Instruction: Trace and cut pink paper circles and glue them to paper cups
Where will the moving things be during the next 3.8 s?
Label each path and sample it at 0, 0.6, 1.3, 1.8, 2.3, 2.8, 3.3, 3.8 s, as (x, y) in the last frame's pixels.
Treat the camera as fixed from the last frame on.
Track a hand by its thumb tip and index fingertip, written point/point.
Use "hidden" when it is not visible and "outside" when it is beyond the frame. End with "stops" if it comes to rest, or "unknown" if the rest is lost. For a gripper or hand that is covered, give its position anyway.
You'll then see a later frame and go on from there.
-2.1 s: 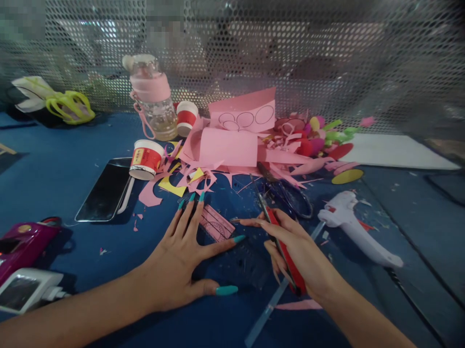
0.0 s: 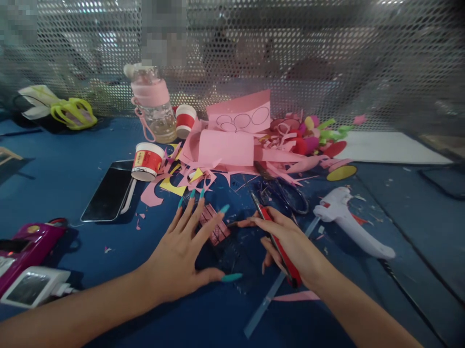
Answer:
left hand: (224, 275)/(223, 214) (219, 286)/(233, 237) (217, 281)/(232, 235) unknown
right hand: (250, 214)/(253, 217) (253, 211)/(251, 217) (250, 213)/(246, 214) (248, 216)/(243, 216) (248, 216)/(240, 217) (248, 216)/(243, 219) (248, 215)/(245, 218) (249, 215)/(237, 214)

